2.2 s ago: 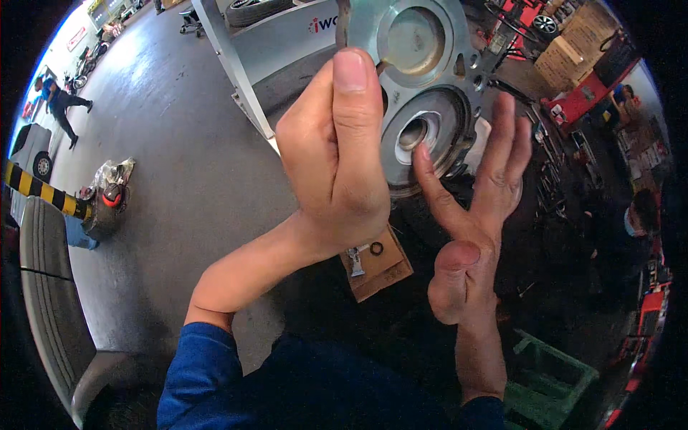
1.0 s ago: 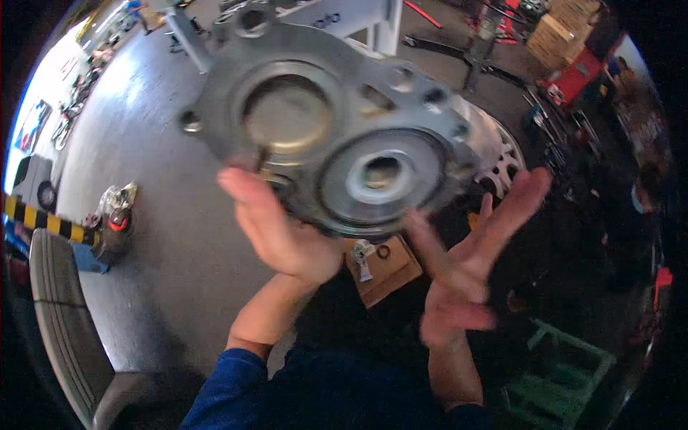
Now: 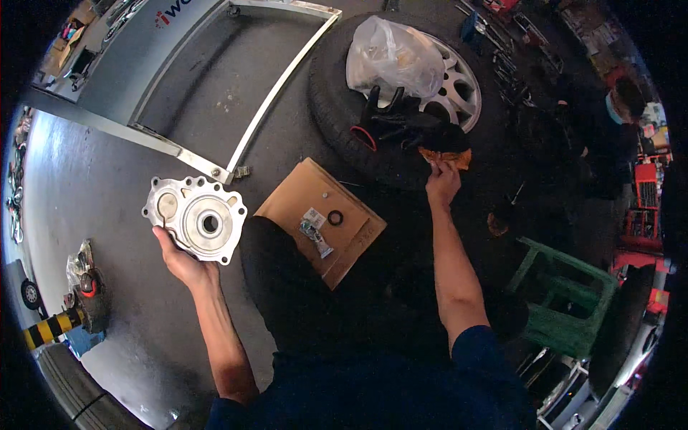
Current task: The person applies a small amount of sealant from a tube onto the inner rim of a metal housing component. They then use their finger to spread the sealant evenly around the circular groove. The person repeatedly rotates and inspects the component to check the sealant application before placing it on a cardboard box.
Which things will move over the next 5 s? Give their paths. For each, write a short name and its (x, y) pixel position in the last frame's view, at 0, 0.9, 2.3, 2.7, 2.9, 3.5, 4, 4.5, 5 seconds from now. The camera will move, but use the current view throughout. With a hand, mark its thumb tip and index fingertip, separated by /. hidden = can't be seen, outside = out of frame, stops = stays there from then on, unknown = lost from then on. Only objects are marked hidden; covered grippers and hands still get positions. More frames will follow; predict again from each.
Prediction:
silver metal housing cover: (196, 218) (196, 220) (198, 218) (206, 226) (215, 220) (248, 200) (441, 235) (464, 246) (460, 240)
black rubber seal ring: (335, 217) (335, 217) (335, 217) (336, 219) (337, 220) (378, 184) (494, 318) (475, 290) (467, 279)
left hand: (155, 229)/(171, 205) (157, 229)/(172, 206) (160, 227)/(176, 207) (164, 230)/(181, 209) (169, 226)/(191, 203) (183, 202)/(225, 171) (353, 196)/(412, 193) (404, 207)/(442, 227) (400, 210)/(429, 221)
right hand: (433, 164)/(437, 159) (447, 163)/(451, 160) (457, 164)/(459, 163) (343, 228)/(341, 210) (342, 229)/(338, 209) (382, 188)/(399, 166) (472, 323)/(585, 263) (461, 302)/(535, 254) (486, 292)/(553, 248)

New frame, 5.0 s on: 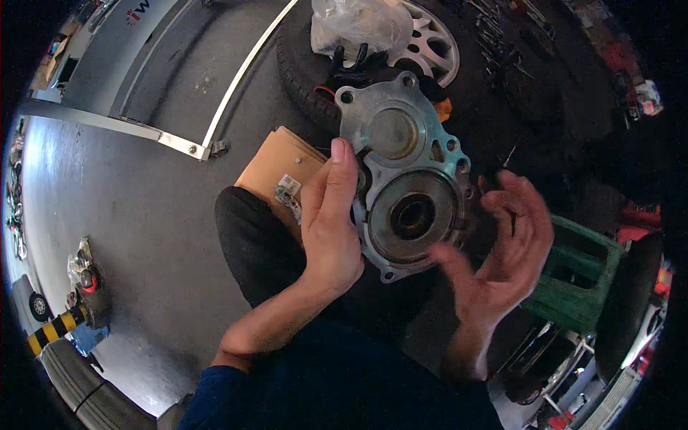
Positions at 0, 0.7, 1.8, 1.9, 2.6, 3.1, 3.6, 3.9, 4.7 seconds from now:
silver metal housing cover: (403, 176) (249, 179) (129, 235) (128, 237) (151, 231) (140, 214) (146, 207) (150, 205) (158, 199)
black rubber seal ring: (413, 216) (135, 304) (88, 373) (85, 379) (94, 395) (83, 378) (88, 370) (91, 366) (93, 357)
left hand: (330, 147)/(369, 160) (239, 246)/(201, 147) (163, 281)/(112, 227) (159, 284)/(110, 231) (178, 283)/(107, 234) (188, 284)/(106, 210) (202, 277)/(115, 210) (206, 272)/(120, 208) (238, 280)/(128, 204)
right hand: (442, 235)/(517, 181) (328, 225)/(434, 113) (198, 283)/(309, 85) (194, 279)/(324, 71) (219, 258)/(388, 70) (229, 295)/(390, 54) (219, 296)/(391, 55) (224, 280)/(386, 58) (216, 279)/(369, 64)

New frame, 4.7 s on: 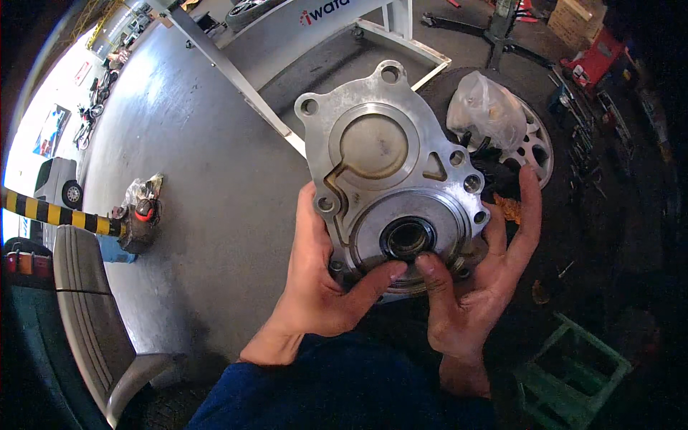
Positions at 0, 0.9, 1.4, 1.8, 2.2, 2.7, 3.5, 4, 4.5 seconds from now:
silver metal housing cover: (393, 186) (403, 185) (402, 188) (405, 196) (412, 202) (415, 204) (397, 181) (175, 173) (112, 202)
black rubber seal ring: (409, 239) (414, 234) (411, 237) (419, 243) (425, 250) (426, 251) (412, 232) (218, 226) (150, 243)
left hand: (401, 266)/(352, 174) (395, 251)/(367, 166) (395, 250)/(363, 168) (402, 245)/(368, 174) (409, 244)/(373, 180) (411, 243)/(375, 183) (387, 249)/(350, 158) (213, 250)/(139, 172) (151, 256)/(86, 218)
right hand: (424, 250)/(531, 177) (439, 245)/(528, 179) (443, 241)/(525, 183) (446, 234)/(532, 185) (450, 243)/(526, 190) (450, 244)/(524, 197) (459, 237)/(525, 174) (247, 230)/(365, 53) (167, 225)/(214, 60)

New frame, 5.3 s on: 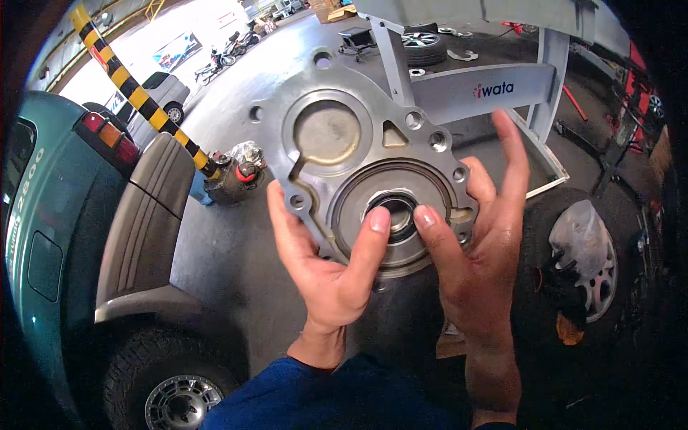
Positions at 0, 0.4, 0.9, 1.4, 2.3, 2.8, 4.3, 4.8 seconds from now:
silver metal housing cover: (365, 168) (325, 157) (331, 165) (357, 157) (370, 159) (375, 155) (390, 172) (430, 187)
black rubber seal ring: (393, 216) (364, 203) (371, 212) (382, 190) (397, 193) (404, 195) (386, 178) (424, 199)
left hand: (378, 214)/(298, 161) (369, 189)/(288, 145) (374, 193)/(285, 152) (327, 192)/(298, 133) (387, 221)/(315, 139) (389, 221)/(316, 144) (338, 183)/(311, 153) (374, 179)/(360, 152)
right hand: (425, 207)/(497, 118) (388, 186)/(478, 81) (396, 191)/(477, 97) (443, 174)/(467, 92) (430, 214)/(478, 83) (437, 215)/(481, 88) (613, 298)/(613, 290) (562, 320)/(570, 322)

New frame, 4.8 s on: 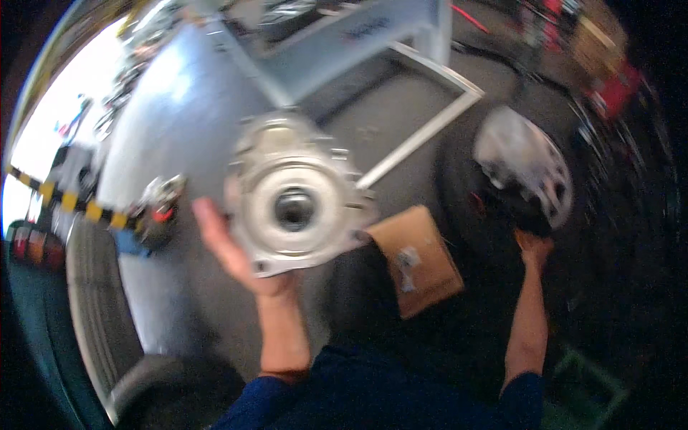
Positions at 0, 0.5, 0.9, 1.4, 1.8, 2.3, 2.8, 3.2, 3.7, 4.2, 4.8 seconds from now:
silver metal housing cover: (295, 191) (220, 220) (204, 227) (213, 231) (215, 234) (234, 219) (231, 225) (222, 241) (239, 242) (241, 258) (262, 262)
black rubber seal ring: (294, 209) (230, 239) (212, 244) (222, 248) (224, 252) (240, 233) (240, 243) (236, 267) (261, 277) (265, 293) (276, 292)
orange rag: (532, 240) (528, 235) (527, 239) (525, 240) (523, 240) (522, 246) (522, 253) (491, 387) stops
left hand: (222, 222)/(203, 192) (154, 254)/(157, 184) (137, 266)/(135, 208) (140, 265)/(141, 203) (138, 266)/(146, 205) (147, 238)/(179, 177) (138, 249)/(181, 182) (127, 277)/(163, 189) (140, 316)/(193, 177) (137, 305)/(199, 183) (159, 272)/(224, 199)
right hand: (527, 233)/(537, 231) (538, 240)/(542, 240) (537, 237)/(540, 237) (541, 238)/(544, 240) (543, 233)/(541, 237) (538, 237)/(543, 241) (537, 237)/(540, 241) (568, 204)/(565, 208) (354, 347)/(348, 283) (314, 335)/(237, 312) (302, 330)/(207, 259)

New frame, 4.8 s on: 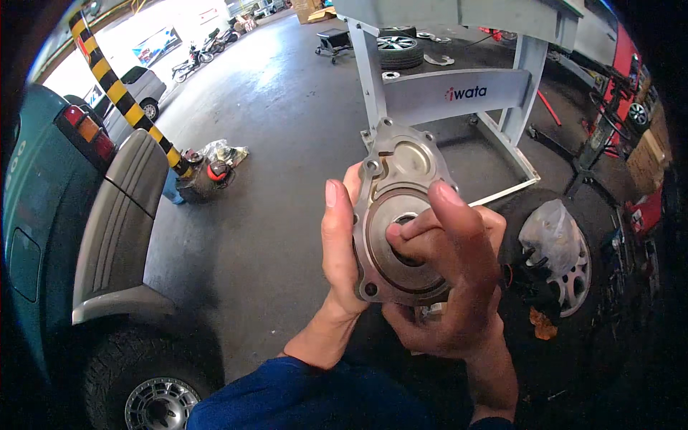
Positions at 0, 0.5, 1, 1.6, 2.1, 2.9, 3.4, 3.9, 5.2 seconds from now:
silver metal housing cover: (409, 213) (413, 216) (414, 220) (425, 237) (428, 235) (414, 213) (410, 203) (404, 199) (409, 191)
black rubber seal ring: (407, 239) (411, 239) (409, 244) (415, 257) (419, 256) (411, 243) (413, 236) (413, 235) (410, 207)
left hand: (312, 184)/(394, 162) (319, 181)/(397, 160) (313, 171)/(400, 157) (319, 166)/(412, 157) (329, 165)/(418, 155) (291, 192)/(383, 144) (295, 217)/(361, 142) (313, 246)/(348, 147) (291, 175)/(379, 142)
right hand: (397, 284)/(422, 178) (405, 295)/(420, 203) (427, 341)/(492, 214) (447, 380)/(463, 180) (424, 369)/(441, 209) (397, 367)/(451, 232) (380, 362)/(466, 223) (360, 357)/(496, 222) (531, 257)/(547, 239)

